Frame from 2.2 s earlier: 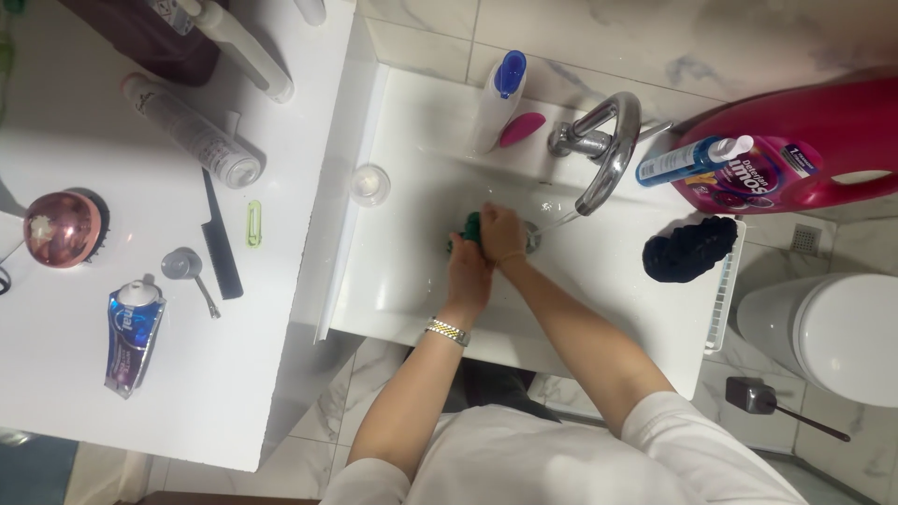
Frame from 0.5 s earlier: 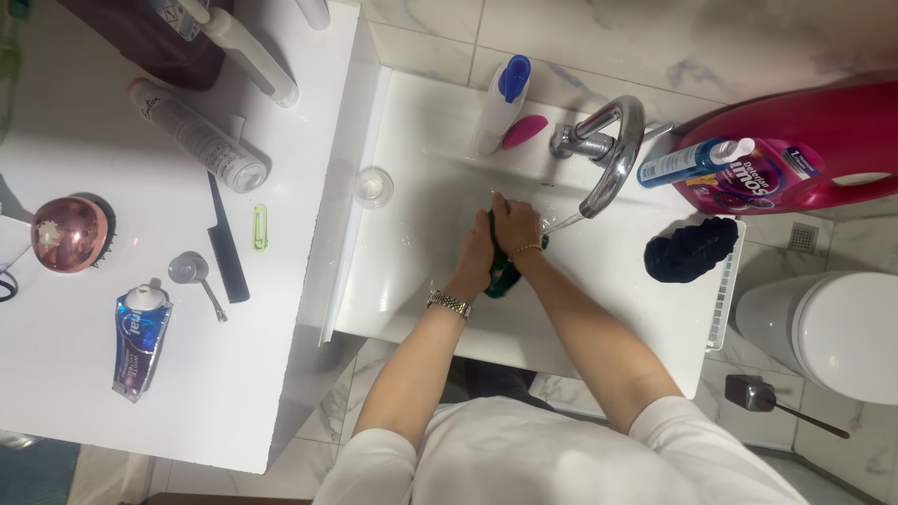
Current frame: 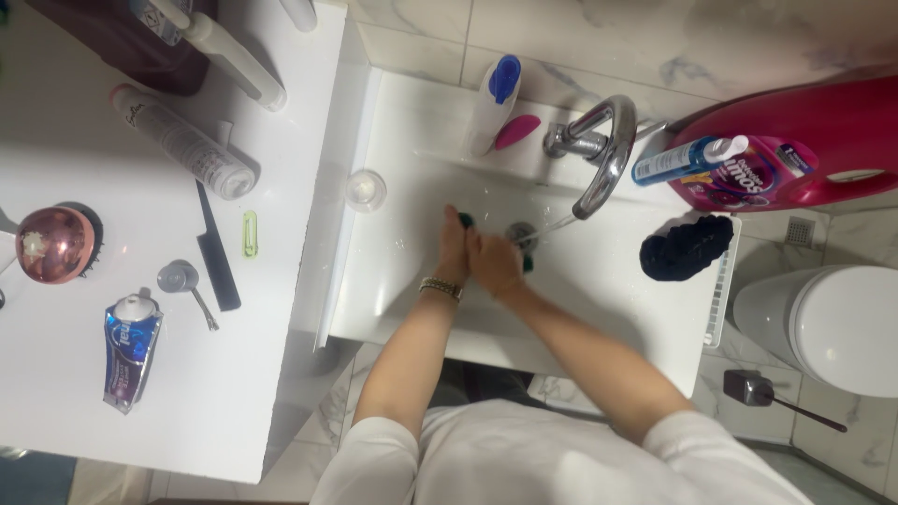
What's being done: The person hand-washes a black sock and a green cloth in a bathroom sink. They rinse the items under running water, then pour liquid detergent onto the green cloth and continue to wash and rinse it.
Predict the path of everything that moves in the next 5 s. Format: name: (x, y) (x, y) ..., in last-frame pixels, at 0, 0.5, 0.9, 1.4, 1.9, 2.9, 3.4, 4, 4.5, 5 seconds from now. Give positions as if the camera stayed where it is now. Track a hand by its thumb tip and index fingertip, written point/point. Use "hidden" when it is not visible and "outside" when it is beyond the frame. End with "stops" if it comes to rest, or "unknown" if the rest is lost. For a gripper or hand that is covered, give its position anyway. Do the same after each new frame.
green cloth: (469, 224) (478, 226) (492, 239) (488, 223) (493, 267) (487, 225) (502, 260) (490, 239) (497, 220) (495, 250)
left hand: (451, 206)/(472, 220) (458, 207)/(476, 220) (440, 193)/(453, 219) (467, 208)/(483, 234) (477, 220)/(498, 244) (475, 204)/(485, 234) (479, 211)/(506, 234) (460, 192)/(470, 205) (481, 207)/(492, 212) (471, 197)/(488, 206)
right hand: (476, 226)/(485, 257) (479, 211)/(485, 249) (517, 203)/(516, 213) (480, 209)/(485, 229) (489, 207)/(490, 234) (488, 205)/(493, 228) (498, 195)/(499, 223) (489, 215)/(496, 227) (487, 209)/(501, 239) (488, 206)/(504, 228)

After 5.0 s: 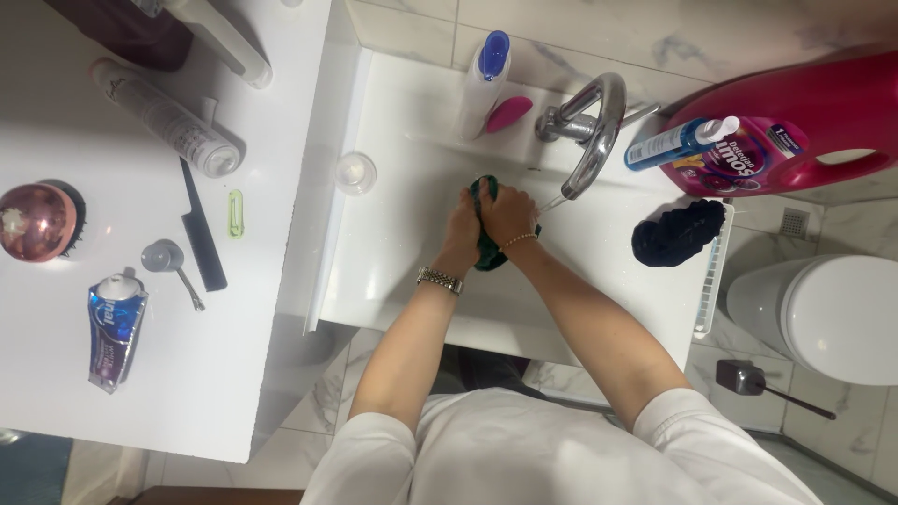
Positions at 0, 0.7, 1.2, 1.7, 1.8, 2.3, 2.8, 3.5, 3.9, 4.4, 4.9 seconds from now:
green cloth: (485, 236) (480, 225) (487, 236) (480, 217) (488, 251) (494, 230) (483, 227) (490, 236) (496, 230) (484, 221) (477, 210)
left hand: (461, 182)/(479, 192) (460, 192)/(469, 203) (465, 174)/(469, 206) (459, 188)/(481, 202) (467, 197)/(488, 217) (475, 201)/(491, 224) (461, 187)/(469, 212) (468, 189)/(487, 215) (470, 194)/(488, 224) (467, 182)/(471, 209) (458, 188)/(478, 202)
right hand: (479, 191)/(494, 214) (496, 170)/(502, 207) (481, 186)/(485, 212) (476, 202)/(487, 231) (482, 193)/(492, 223) (497, 172)/(508, 208) (477, 196)/(494, 221) (482, 176)/(495, 209) (493, 178)/(505, 207) (489, 187)/(506, 216) (467, 206)/(484, 235)

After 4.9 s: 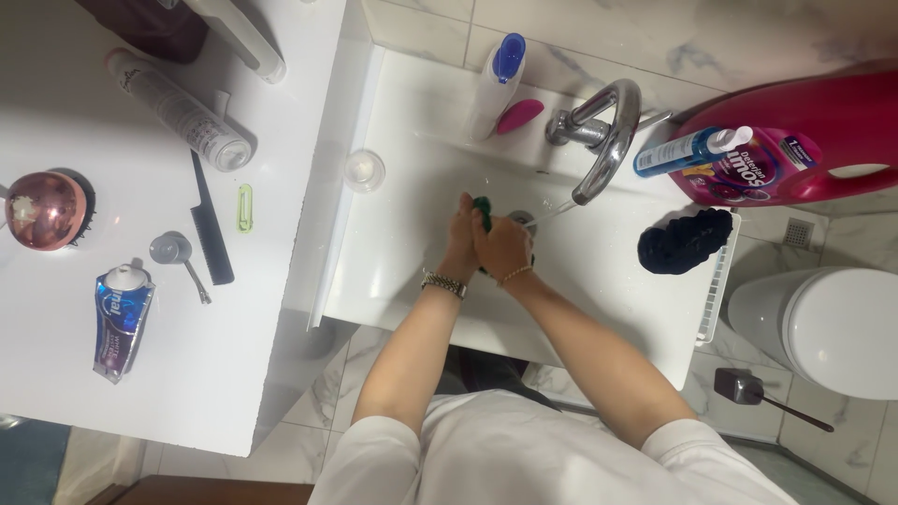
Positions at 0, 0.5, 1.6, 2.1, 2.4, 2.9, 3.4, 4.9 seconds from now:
green cloth: (484, 215) (501, 225) (495, 257) (498, 235) (507, 224) (519, 217) (521, 258) (540, 234)
left hand: (466, 192)/(485, 207) (458, 192)/(461, 219) (476, 202)/(493, 221) (470, 179)/(476, 202) (492, 186)/(489, 216) (494, 189)/(503, 218) (497, 191)/(500, 226) (499, 204)/(507, 211)
right hand: (475, 211)/(491, 240) (519, 183)/(529, 213) (481, 212)/(495, 236) (498, 197)/(505, 221) (519, 189)/(519, 204) (532, 162)/(547, 180) (508, 191)/(522, 205) (578, 199)/(561, 205)

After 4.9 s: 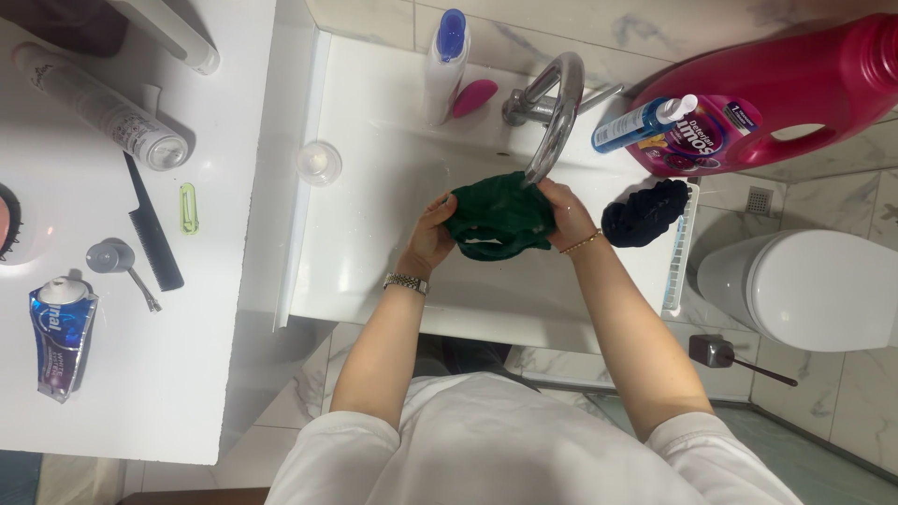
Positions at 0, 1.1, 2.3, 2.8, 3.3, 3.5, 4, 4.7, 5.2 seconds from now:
green cloth: (501, 216) (524, 222) (439, 252) (425, 262) (448, 273) (494, 259) (526, 263) (530, 252) (537, 252)
blue pump bottle: (637, 125) (637, 125) (515, 207) (350, 65) (355, 75) stops
large pink-red detergent bottle: (751, 107) (751, 107) (751, 107) (751, 107) (751, 107) (751, 107) (742, 101) (732, 166) (739, 158)
left hand: (457, 189)/(466, 195) (520, 173)/(519, 205) (398, 239)/(411, 248) (388, 262)/(403, 258) (452, 266)/(459, 260) (501, 264)/(506, 260) (513, 253)/(528, 246) (501, 237)/(537, 227) (524, 230)/(560, 218)
right hand: (536, 178)/(520, 186) (545, 174)/(546, 195) (497, 215)/(519, 195) (345, 97)/(363, 68) (478, 192)/(478, 192) (564, 201)/(554, 196) (829, 154)/(784, 133) (774, 147)/(754, 160) (713, 161)/(702, 170)

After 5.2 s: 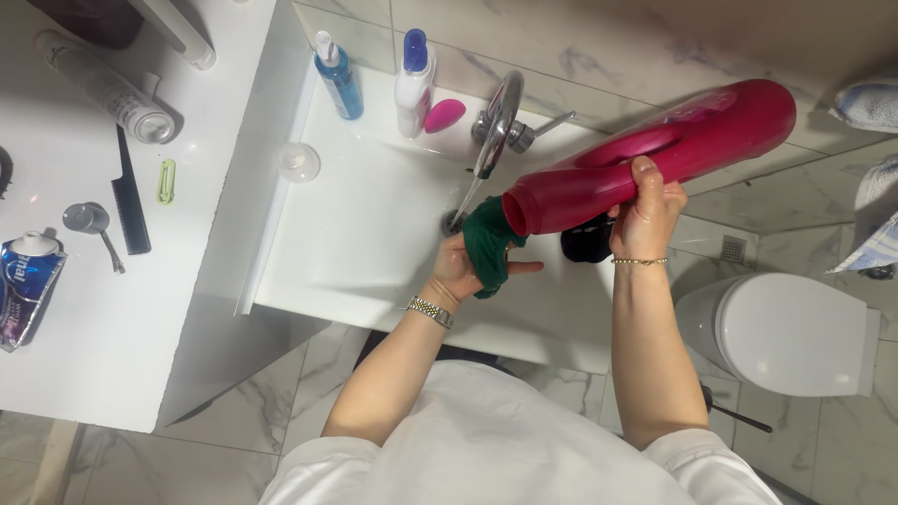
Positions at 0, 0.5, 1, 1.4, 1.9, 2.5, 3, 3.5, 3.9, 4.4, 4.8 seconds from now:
green cloth: (488, 241) (489, 241) (491, 241) (485, 239) (489, 234) (439, 256) (455, 242) (456, 236) (432, 234) (425, 254) (405, 221)
large pink-red detergent bottle: (657, 154) (664, 150) (671, 144) (670, 142) (609, 168) (665, 116) (663, 124) stops
left hand: (478, 220)/(510, 210) (480, 220)/(507, 207) (481, 217)/(507, 207) (476, 215)/(502, 204) (481, 213)/(492, 207) (423, 229)/(433, 231) (436, 196)/(442, 217) (422, 241)/(426, 244) (417, 198)/(437, 215) (413, 195)/(426, 215) (381, 171)/(403, 195)
right hand: (642, 164)/(635, 172) (641, 161)/(634, 170) (634, 154)/(630, 162) (630, 154)/(626, 162) (658, 136)/(645, 151) (732, 126)/(717, 134) (475, 211)/(463, 209) (488, 193)/(491, 200) (415, 224)/(429, 229) (427, 176)/(433, 201) (415, 169)/(418, 193)

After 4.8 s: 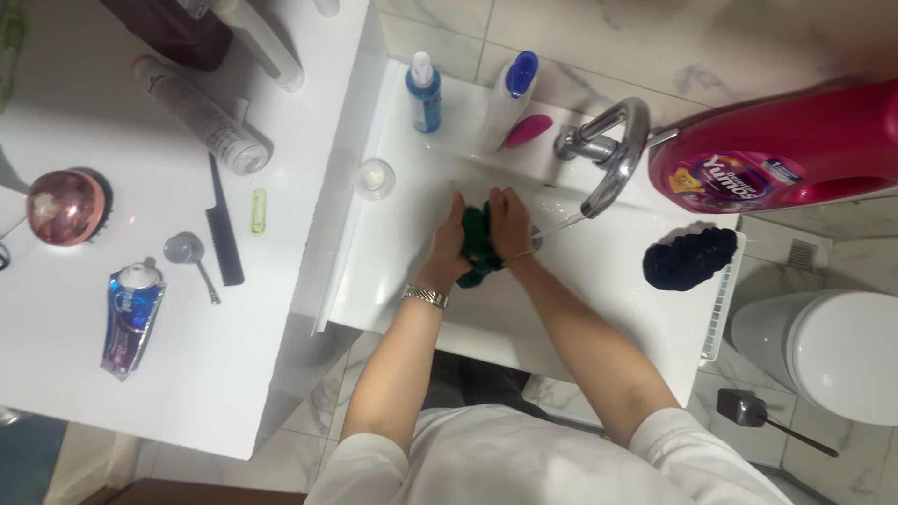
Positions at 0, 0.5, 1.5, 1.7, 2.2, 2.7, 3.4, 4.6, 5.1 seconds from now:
green cloth: (477, 244) (471, 226) (480, 255) (471, 225) (470, 227) (467, 226) (463, 235) (469, 228) (494, 220)
left hand: (454, 191)/(473, 215) (443, 189)/(454, 208) (467, 208)/(479, 233) (450, 234)/(452, 197) (440, 189)/(450, 205) (448, 202)/(465, 225) (414, 192)/(416, 223) (436, 193)/(435, 205) (481, 195)/(489, 211)
right hand: (493, 192)/(493, 215) (470, 196)/(477, 212) (474, 195)/(487, 221) (481, 185)/(494, 206) (475, 201)/(482, 221) (453, 211)/(470, 242) (493, 190)/(497, 224) (494, 197)/(492, 209) (492, 219)/(493, 246)

